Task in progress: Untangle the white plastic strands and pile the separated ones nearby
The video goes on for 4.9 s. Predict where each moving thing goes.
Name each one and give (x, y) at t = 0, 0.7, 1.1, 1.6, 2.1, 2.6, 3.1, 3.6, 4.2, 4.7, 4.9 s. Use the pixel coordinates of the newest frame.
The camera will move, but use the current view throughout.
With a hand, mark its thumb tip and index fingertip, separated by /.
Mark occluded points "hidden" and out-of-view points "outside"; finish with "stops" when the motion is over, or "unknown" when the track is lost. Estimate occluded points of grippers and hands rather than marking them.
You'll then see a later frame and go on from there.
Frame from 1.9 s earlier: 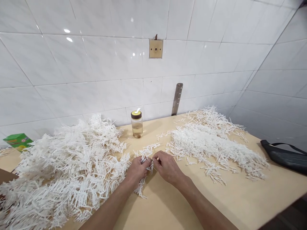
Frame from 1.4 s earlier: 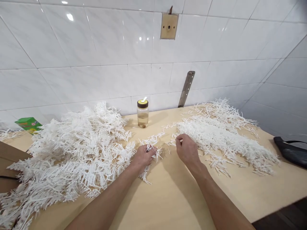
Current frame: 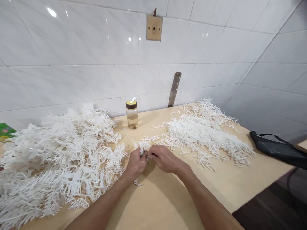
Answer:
tangled bunch of white plastic strands: (143, 156) (138, 154) (138, 153) (139, 153) (137, 154) (136, 153) (137, 152) (137, 152) (136, 148) stops
left hand: (147, 152)/(147, 157) (145, 145)/(140, 150) (146, 145)/(142, 150) (146, 144)/(142, 150) (144, 144)/(139, 151) (143, 144)/(138, 148) (144, 143)/(140, 148) (146, 144)/(141, 151) (143, 142)/(141, 147) (143, 142)/(142, 147) (143, 143)/(139, 149)
right hand: (153, 154)/(151, 160) (169, 138)/(171, 142) (149, 147)/(148, 147) (146, 150)/(147, 153) (145, 153)/(146, 158) (164, 139)/(164, 142) (146, 150)/(144, 150) (146, 150)/(147, 155) (162, 141)/(161, 139) (146, 147)/(146, 150) (145, 149)/(146, 154)

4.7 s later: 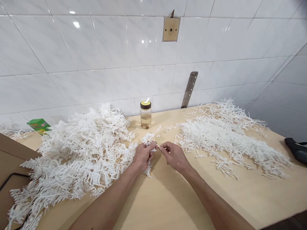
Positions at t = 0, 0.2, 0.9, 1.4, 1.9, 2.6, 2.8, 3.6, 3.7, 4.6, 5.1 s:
tangled bunch of white plastic strands: (150, 147) (150, 147) (152, 144) (155, 143) (157, 143) (161, 149) (160, 152) (159, 152) (159, 152) (156, 154) (158, 154)
single white plastic strand: (158, 148) (157, 150) (178, 138) hidden hidden hidden hidden hidden hidden hidden hidden
single white plastic strand: hidden hidden hidden hidden hidden hidden hidden (165, 147) (165, 147) (191, 137) hidden
left hand: (157, 141)/(156, 146) (158, 142)/(153, 148) (154, 137)/(159, 137) (160, 143)/(161, 143) (156, 139)/(156, 141) (166, 150)/(169, 138) (166, 148)/(166, 149) (164, 148)/(165, 151) (164, 148)/(165, 150) (163, 144)/(159, 150) (163, 145)/(160, 150)
right hand: (160, 146)/(160, 150) (159, 148)/(160, 153) (181, 140)/(179, 143) (163, 146)/(165, 150) (168, 145)/(168, 150) (168, 149)/(166, 153) (168, 150)/(166, 151) (170, 146)/(167, 148) (169, 146)/(167, 149) (189, 137)/(186, 136) (165, 146)/(164, 147)

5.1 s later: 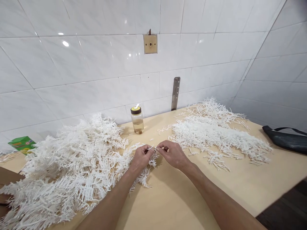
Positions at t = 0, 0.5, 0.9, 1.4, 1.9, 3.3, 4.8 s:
right hand: (158, 148)/(157, 150) (160, 149)/(159, 151) (174, 141)/(172, 142) (156, 149)/(154, 150) (163, 145)/(162, 148) (154, 150)/(155, 153) (156, 149)/(155, 151)

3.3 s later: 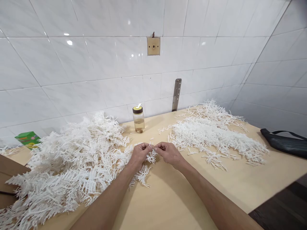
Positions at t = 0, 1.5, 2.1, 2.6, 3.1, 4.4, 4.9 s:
right hand: (154, 148)/(155, 151) (156, 147)/(155, 149) (157, 150)/(156, 152) (179, 138)/(178, 138) (157, 146)/(156, 147) (158, 151)/(156, 152) (157, 153)/(157, 155)

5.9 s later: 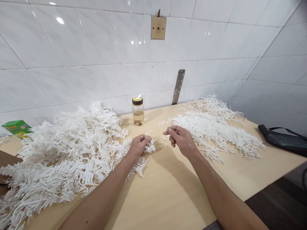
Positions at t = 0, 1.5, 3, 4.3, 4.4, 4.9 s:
left hand: (154, 137)/(150, 143) (157, 142)/(155, 142) (155, 142)/(152, 147) (157, 147)/(155, 151) (159, 148)/(157, 152) (155, 141)/(154, 145)
right hand: (168, 129)/(168, 132) (160, 135)/(161, 137) (157, 140)/(157, 142) (163, 138)/(161, 141) (170, 136)/(168, 137) (155, 144)/(153, 143)

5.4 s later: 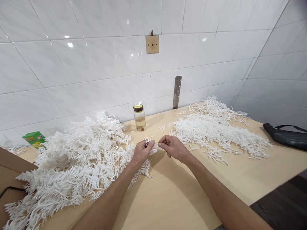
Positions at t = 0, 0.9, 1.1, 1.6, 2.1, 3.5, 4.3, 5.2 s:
tangled bunch of white plastic strands: (151, 148) (150, 148) (151, 149) (152, 149) (149, 148) (148, 148) (149, 146) (145, 145)
single white plastic strand: hidden hidden hidden hidden hidden (154, 147) (155, 147) (181, 134)
right hand: (159, 144)/(160, 145) (156, 147)/(156, 148) (157, 147)/(158, 150) (157, 147)/(158, 152) (158, 146)/(158, 150) (154, 147)/(155, 148) (156, 145)/(155, 148) (177, 134)/(176, 134)

